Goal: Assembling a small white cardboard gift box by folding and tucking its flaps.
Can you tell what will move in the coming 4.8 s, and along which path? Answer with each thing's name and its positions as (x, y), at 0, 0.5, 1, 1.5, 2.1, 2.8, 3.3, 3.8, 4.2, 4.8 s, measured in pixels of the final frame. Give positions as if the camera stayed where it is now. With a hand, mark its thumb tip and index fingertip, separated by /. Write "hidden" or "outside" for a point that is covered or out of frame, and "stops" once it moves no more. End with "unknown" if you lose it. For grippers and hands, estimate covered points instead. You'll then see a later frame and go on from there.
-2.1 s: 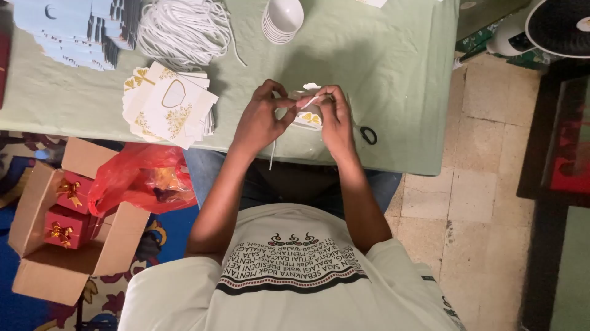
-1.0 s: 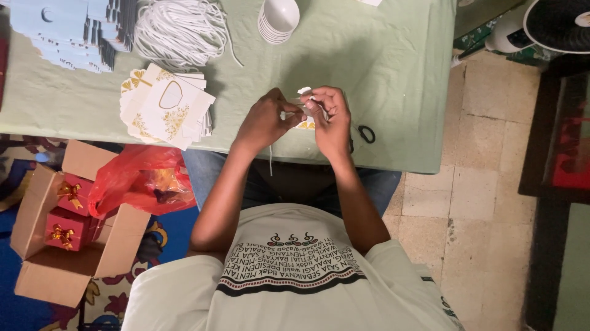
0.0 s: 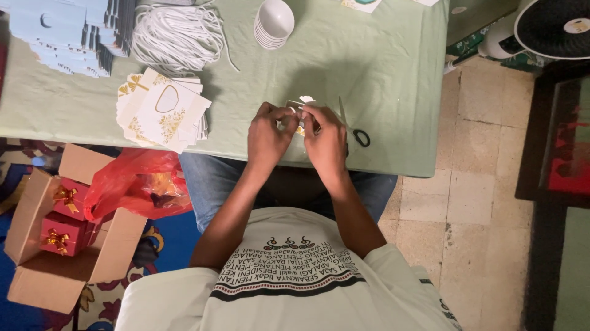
short white cord: (289, 112) (289, 112) (289, 115) (286, 116) (288, 116) (287, 114) (287, 114) (287, 117) (289, 116) (275, 119)
left hand: (297, 117)/(293, 115) (290, 119)/(290, 114) (288, 119)/(290, 118) (291, 119)/(288, 119) (286, 117)/(287, 115) (284, 116)/(291, 115) (282, 118)/(285, 114) (284, 121)/(284, 119) (286, 122)/(286, 119) (265, 112)/(261, 91)
right hand: (307, 112)/(303, 105) (303, 116)/(299, 109) (298, 118)/(303, 106) (297, 118)/(301, 108) (296, 116)/(292, 108) (302, 113)/(300, 100) (308, 110)/(311, 99) (315, 106)/(326, 105) (294, 119)/(292, 101) (299, 113)/(298, 103)

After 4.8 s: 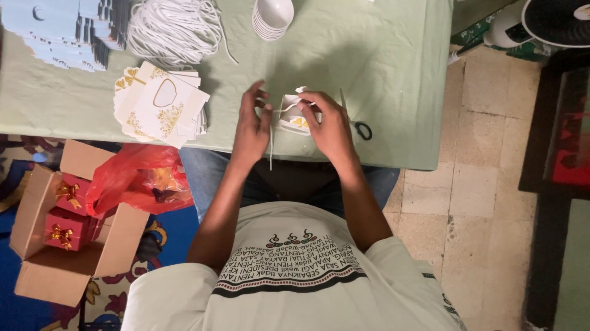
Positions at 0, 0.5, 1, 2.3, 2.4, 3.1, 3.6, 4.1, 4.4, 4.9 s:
small white and gold gift box: (298, 113) (303, 108) (299, 99) (306, 99) (306, 99) (301, 107) (295, 116) (305, 118) (306, 118) (302, 123)
short white cord: (276, 111) (257, 107) (253, 114) (293, 136) (301, 141) (329, 146) (329, 128) (325, 133) (317, 133) (316, 133)
left hand: (266, 104)/(261, 83) (255, 114)/(258, 112) (251, 117)/(253, 116) (292, 135)/(294, 130) (291, 136)/(288, 130) (329, 121)/(324, 110) (312, 128)/(308, 123) (301, 133)/(303, 122) (297, 131)/(302, 120) (293, 133)/(300, 130)
right hand: (300, 106)/(299, 95) (287, 122)/(299, 94) (290, 112)/(288, 102) (325, 136)/(327, 129) (330, 136)/(338, 127) (338, 132)/(332, 125) (328, 128)/(329, 121) (320, 130)/(319, 126) (317, 132)/(314, 127) (314, 133)/(312, 134)

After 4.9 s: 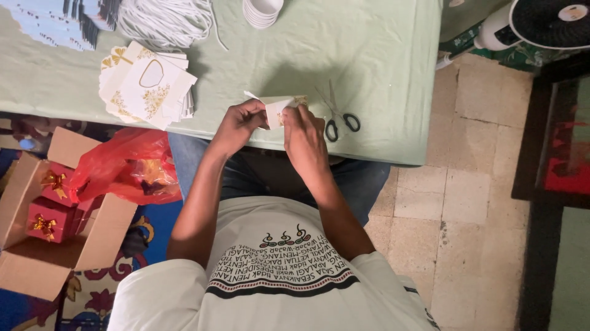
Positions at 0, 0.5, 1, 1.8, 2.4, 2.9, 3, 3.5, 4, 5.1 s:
small white and gold gift box: (279, 110) (283, 111) (284, 106) (286, 107) (289, 102) (289, 104) (290, 104) (283, 99) (290, 103) (294, 102)
short white cord: (290, 117) (290, 118) (285, 130) (301, 114) (299, 112) (298, 111) (298, 112) (295, 116) (301, 107) (293, 96)
left hand: (268, 117)/(275, 114) (280, 120)/(277, 115) (286, 118)/(279, 109) (285, 117)/(288, 112) (293, 109)/(290, 108) (290, 114)/(294, 107) (293, 114)/(294, 108) (288, 106)/(285, 104) (295, 109)/(292, 104) (292, 107)/(300, 88)
right hand: (286, 114)/(284, 116) (288, 117)/(289, 118) (291, 112)/(293, 116) (289, 112)/(293, 112) (301, 110)/(297, 106) (301, 108)/(302, 106) (299, 109)/(300, 107) (300, 109)/(301, 105) (299, 110)/(304, 99) (304, 104)/(305, 101)

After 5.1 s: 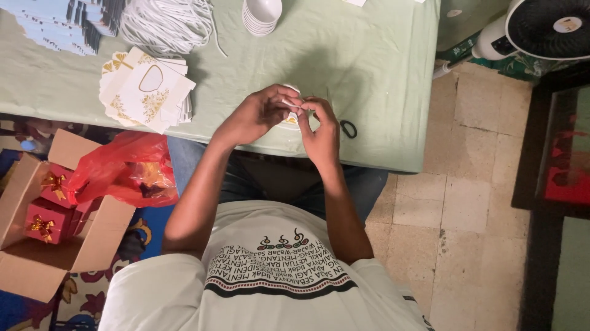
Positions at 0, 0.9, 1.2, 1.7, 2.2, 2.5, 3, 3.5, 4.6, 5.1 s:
short white cord: (290, 103) (302, 107) (300, 100) (299, 108) (300, 104) (298, 102) (296, 100) (297, 104) (302, 101) (304, 102)
left hand: (289, 114)/(297, 96) (296, 105)/(301, 101) (291, 105)/(295, 99) (291, 104)/(298, 103) (295, 107)/(295, 92) (293, 105)/(294, 92) (291, 102)/(295, 89) (292, 102)/(294, 95) (295, 106)/(299, 94) (297, 107)/(302, 97)
right hand: (301, 111)/(303, 108) (296, 112)/(297, 111) (298, 113)/(296, 111) (306, 110)/(304, 108) (304, 111)/(301, 109) (297, 111)/(301, 95) (296, 108)/(297, 93) (294, 112)/(298, 100) (301, 104)/(303, 99) (307, 104)/(308, 100)

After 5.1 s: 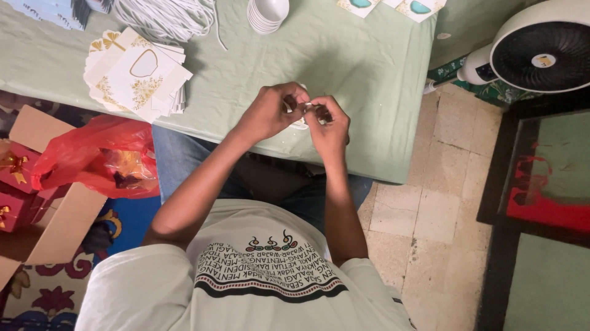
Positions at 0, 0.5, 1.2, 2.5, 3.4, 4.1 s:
left hand: (300, 111)/(306, 102) (300, 107)/(308, 102) (303, 104)/(306, 100) (303, 101)/(312, 96) (303, 95)/(295, 85) (307, 98)/(295, 86)

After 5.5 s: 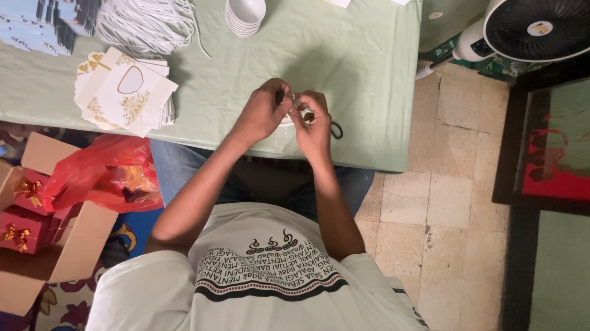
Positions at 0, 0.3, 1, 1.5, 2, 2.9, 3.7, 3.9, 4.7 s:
right hand: (290, 106)/(292, 97) (294, 102)/(293, 99) (293, 103)/(292, 98) (291, 102)/(293, 95) (291, 101)/(295, 96) (295, 100)/(311, 94) (292, 104)/(290, 95) stops

